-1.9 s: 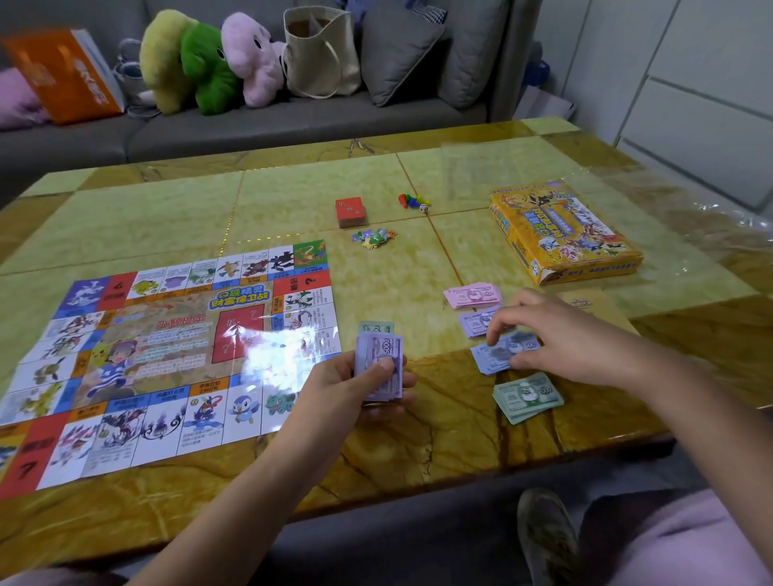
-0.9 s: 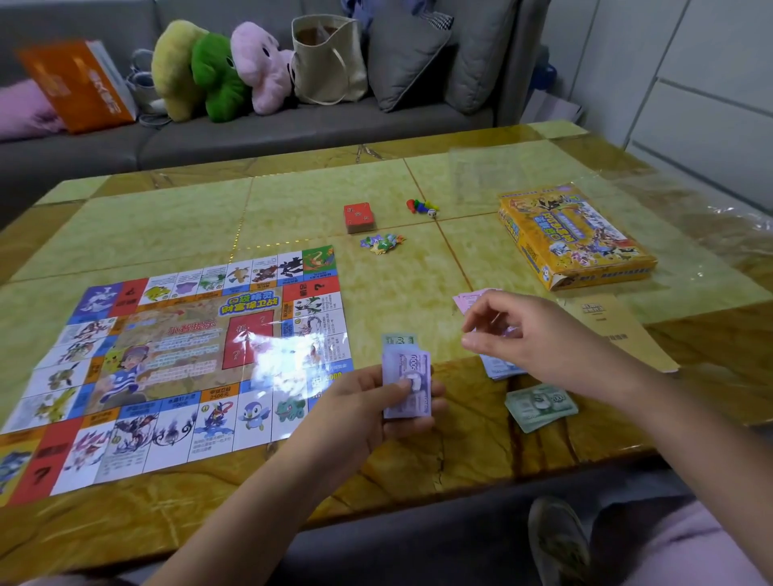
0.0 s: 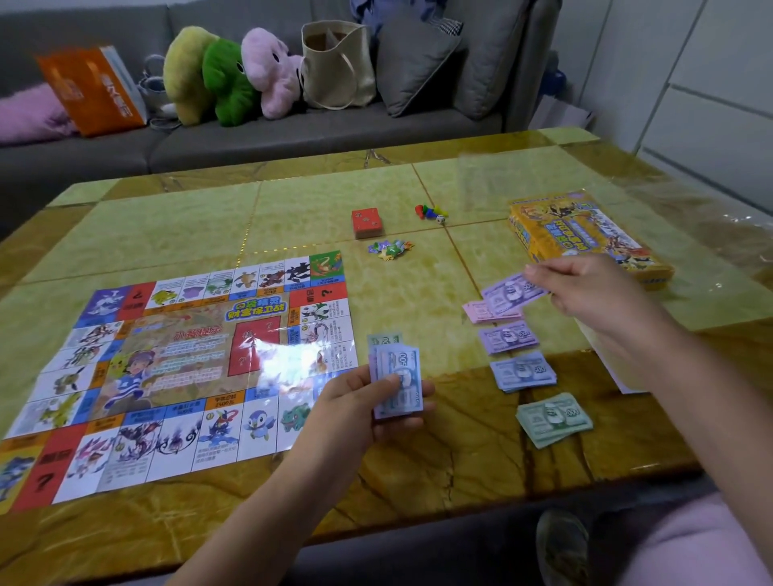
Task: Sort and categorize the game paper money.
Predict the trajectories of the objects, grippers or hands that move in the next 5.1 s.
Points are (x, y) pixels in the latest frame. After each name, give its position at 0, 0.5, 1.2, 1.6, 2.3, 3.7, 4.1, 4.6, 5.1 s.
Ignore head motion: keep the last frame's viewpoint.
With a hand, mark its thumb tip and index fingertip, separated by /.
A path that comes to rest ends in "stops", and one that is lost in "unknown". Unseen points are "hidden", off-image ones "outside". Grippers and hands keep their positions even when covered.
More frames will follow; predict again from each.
bundle of mixed play money: (395, 377) (397, 381) (407, 381) (416, 385) (402, 383) (410, 383) (426, 400) stops
purple play banknote: (513, 291) (507, 329) hidden hidden hidden hidden hidden hidden hidden
few blue play banknotes: (397, 381) (400, 386) (430, 393) (445, 407) (448, 408) (471, 372) (451, 383) (462, 383) (465, 392)
few purple play banknotes: hidden hidden hidden hidden hidden (389, 372) (406, 387) stops
pink play banknote: hidden hidden hidden hidden (414, 417) (433, 413) (439, 437) stops
left hand: (399, 374)/(410, 365) (403, 383)/(413, 371) (427, 391)/(428, 383) (410, 372)/(429, 380) (399, 367)/(409, 362) (422, 409)/(425, 372) (431, 429)/(440, 389) stops
right hand: (522, 265)/(516, 264) (513, 308)/(521, 317) (459, 329)/(468, 334) (432, 382)/(456, 391) (434, 385)/(447, 390) (467, 348)/(466, 348) (443, 369)/(445, 377) (450, 373)/(461, 375) (454, 388)/(450, 372)

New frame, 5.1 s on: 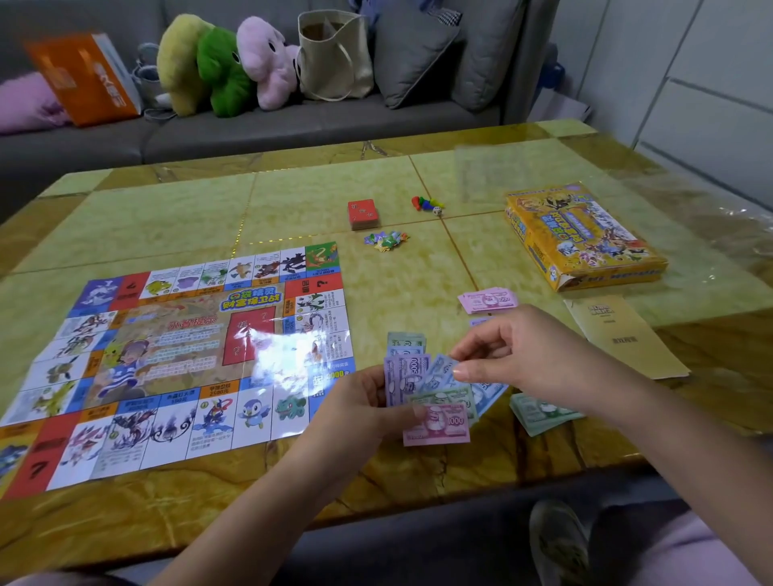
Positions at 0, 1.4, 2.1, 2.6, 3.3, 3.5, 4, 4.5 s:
bundle of mixed play money: (423, 390) (423, 391) (420, 388) (419, 388) (420, 386) (421, 386) (405, 366) (409, 376)
few blue play banknotes: (459, 381) (515, 326) (516, 360) (515, 361) (507, 366) (508, 366) hidden hidden
few purple play banknotes: (405, 376) (409, 377) (407, 373) (406, 373) (406, 372) (408, 372) (397, 359) (422, 371)
pink play banknote: (437, 424) (438, 422) (438, 416) (437, 416) (438, 415) (440, 413) (432, 390) (438, 412)
left hand: (429, 414)/(435, 379) (429, 413)/(436, 380) (428, 407)/(433, 379) (427, 408)/(431, 379) (428, 406)/(430, 378) (432, 404)/(431, 376) (415, 367)/(425, 357) (421, 381)/(420, 362)
right hand: (448, 376)/(444, 360) (526, 328)/(531, 312) (518, 347)/(541, 333) (513, 383)/(501, 347) (521, 366)/(476, 365) (505, 370)/(478, 369) (430, 380)/(439, 377) (433, 399)/(438, 394)

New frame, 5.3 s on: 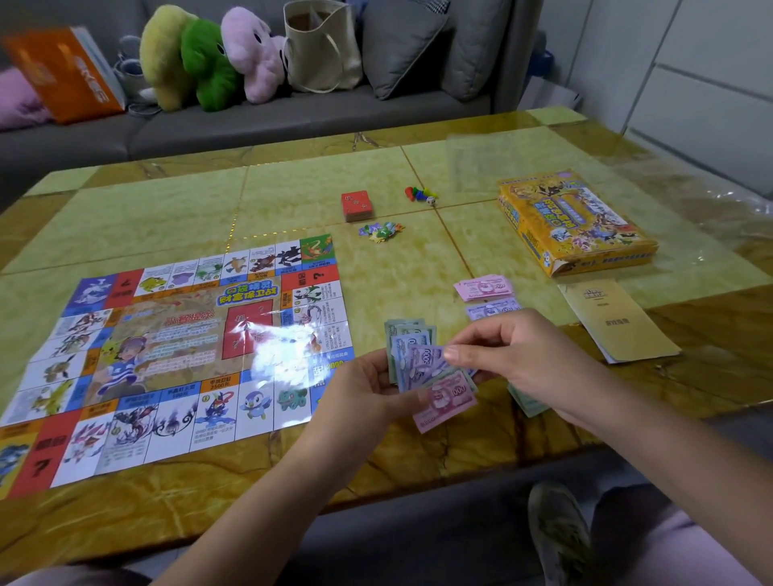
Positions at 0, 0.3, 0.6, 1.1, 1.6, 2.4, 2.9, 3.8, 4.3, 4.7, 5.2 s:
bundle of mixed play money: (423, 371) (419, 361) (416, 358) (418, 360) (418, 361) (406, 352) (423, 366) (415, 357) (412, 357) (410, 358) (404, 357)
few purple play banknotes: (429, 364) (440, 335) (441, 332) (441, 336) (440, 338) (438, 331) (446, 340) (446, 335) (440, 325) (473, 280) (497, 302)
pink play banknote: (444, 401) (444, 380) (439, 379) (443, 380) (442, 383) (432, 368) (445, 389) (438, 377) (440, 377) (437, 376) (431, 374)
blue play banknote: hidden hidden hidden hidden hidden hidden (404, 355) (396, 347) (393, 346) (397, 347) (389, 347)
left hand: (434, 395)/(434, 360) (430, 381)/(430, 353) (427, 378)/(427, 351) (428, 376)/(426, 354) (427, 380)/(427, 355) (418, 370)/(415, 345) (428, 386)/(428, 360) (425, 377)/(425, 348) (424, 374)/(425, 348) (423, 376)/(424, 350) (418, 372)/(416, 349)
right hand: (440, 352)/(436, 354) (455, 326)/(456, 339) (450, 322)/(450, 323) (449, 328)/(444, 325) (445, 328)/(445, 325) (463, 359)/(469, 353) (457, 349)/(445, 316) (463, 351)/(459, 350) (446, 344)/(436, 342) (482, 292)/(471, 295) (506, 288)/(488, 290)

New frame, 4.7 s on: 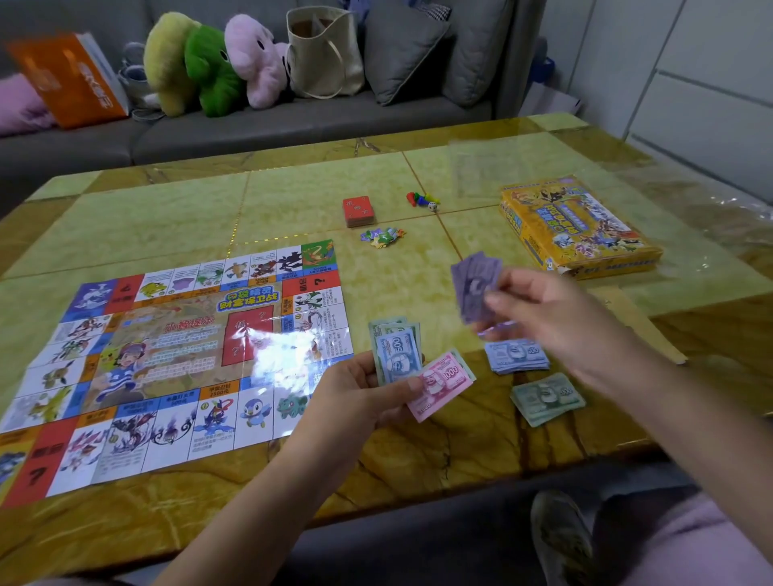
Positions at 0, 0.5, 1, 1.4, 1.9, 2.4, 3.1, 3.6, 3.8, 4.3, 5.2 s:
bundle of mixed play money: (412, 366) (406, 365) (402, 359) (401, 358) (402, 360) (402, 359) (401, 359) (391, 351) (387, 346) (392, 350) (380, 343)
few purple play banknotes: (476, 288) (500, 309) (495, 318) (498, 318) (498, 318) (497, 321) (499, 322) hidden hidden hidden (494, 320)
pink play banknote: (440, 385) (434, 382) (427, 375) (426, 374) (428, 376) (428, 375) (427, 375) (419, 365) (419, 363) (426, 367) (445, 270)
blue play banknote: (399, 355) (391, 355) (386, 349) (385, 349) (386, 350) (387, 349) (387, 348) (375, 342) (378, 339) (396, 343) (366, 344)
left hand: (425, 385)/(426, 358) (420, 381)/(418, 357) (412, 374)/(411, 349) (412, 376)/(411, 349) (412, 376)/(412, 352) (414, 374)/(412, 350) (414, 376)/(413, 350) (409, 368)/(403, 345) (400, 352)/(406, 341) (399, 353)/(407, 346) (384, 343)/(390, 331)
right hand: (485, 300)/(474, 302) (509, 296)/(491, 297) (498, 323)/(481, 301) (492, 333)/(475, 307) (505, 323)/(468, 321) (501, 329)/(464, 330) (497, 336)/(466, 335) (435, 329)/(448, 332) (411, 357)/(438, 364) (424, 363)/(419, 354) (447, 280)/(434, 282)

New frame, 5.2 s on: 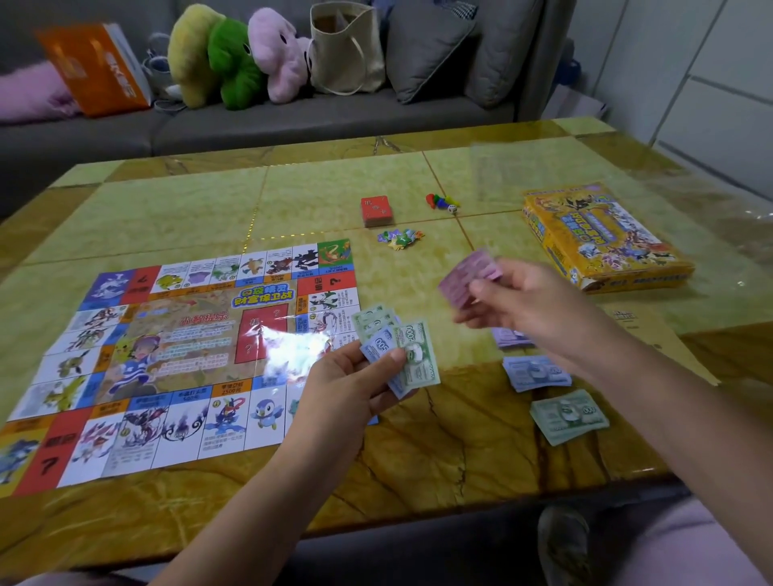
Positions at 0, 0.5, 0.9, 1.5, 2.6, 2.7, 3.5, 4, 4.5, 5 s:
bundle of mixed play money: (397, 350) (401, 357) (402, 358) (394, 352) (385, 346) (381, 345) (407, 354) (412, 360) (426, 367) (451, 388)
pink play banknote: (470, 279) (514, 291) (504, 297) (514, 305) stops
few green play banknotes: (418, 354) (424, 360) (423, 361) (423, 367) (448, 411) (446, 415) (452, 381) (471, 355) (545, 373) (602, 411)
blue play banknote: (383, 350) (387, 357) (388, 359) (388, 351) (423, 386) (421, 388) (433, 423) (434, 405) (445, 417) (465, 441)
purple play banknote: hidden hidden hidden hidden (391, 344) (387, 342) (411, 349) (413, 350) (428, 359) (452, 380)
left hand: (402, 351)/(408, 338) (408, 357)/(412, 345) (408, 359)/(412, 349) (411, 362)/(408, 341) (415, 366)/(415, 348) (410, 362)/(410, 347) (433, 382)/(430, 354) (429, 376)/(428, 357) (439, 387)/(443, 372) (464, 412)/(466, 394)
right hand: (469, 288)/(456, 289) (521, 268)/(511, 273) (506, 275)/(497, 283) (417, 344)/(428, 340) (432, 384)/(440, 398) (429, 387)/(440, 401) (442, 359)/(443, 354) (468, 331)/(475, 336) (551, 363)/(538, 361) (595, 409)/(611, 415)

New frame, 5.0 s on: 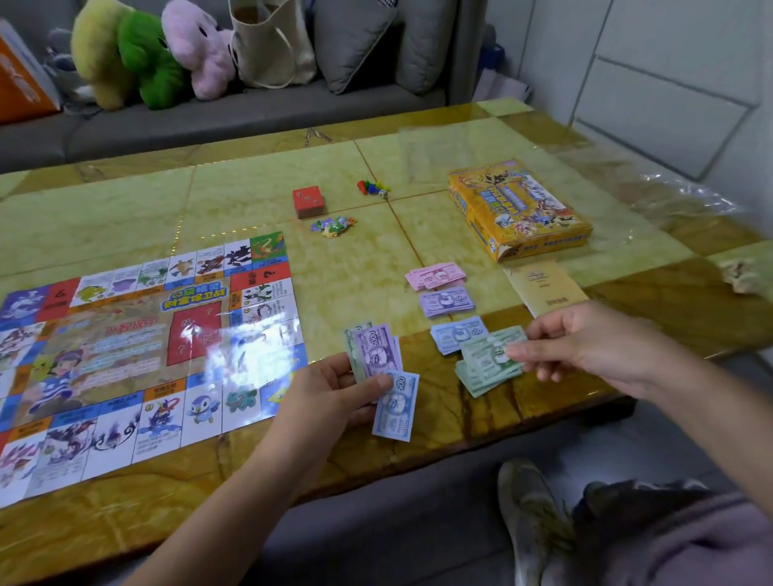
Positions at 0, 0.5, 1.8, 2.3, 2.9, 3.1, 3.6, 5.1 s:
bundle of mixed play money: (378, 358) (376, 360) (370, 359) (367, 356) (344, 340) (340, 341) (335, 339) (365, 353)
few green play banknotes: (494, 354) (482, 368) (471, 371) stops
blue play banknote: (396, 405) (395, 406) (458, 334) (459, 334) (461, 334) (461, 334) (461, 334) hidden
purple play banknote: (378, 350) (377, 350) (382, 360) (403, 376) (459, 286) (464, 275) (444, 300) (444, 300)
blue play banknote: hidden hidden hidden (376, 358) (366, 354) (365, 356) (361, 353) (457, 335)
left hand: (391, 378)/(393, 362) (389, 377)/(390, 360) (376, 361)/(383, 354) (396, 379)/(392, 356) (354, 343)/(364, 340) (353, 343)/(360, 337) (348, 341)/(356, 335) (381, 366)/(381, 353)
right hand: (503, 358)/(518, 361) (481, 365)/(520, 346) (461, 323)/(482, 327) (393, 363)/(406, 359) (459, 292)/(454, 287) (464, 279)/(463, 284) (440, 303)/(467, 301) (451, 321)/(482, 317)

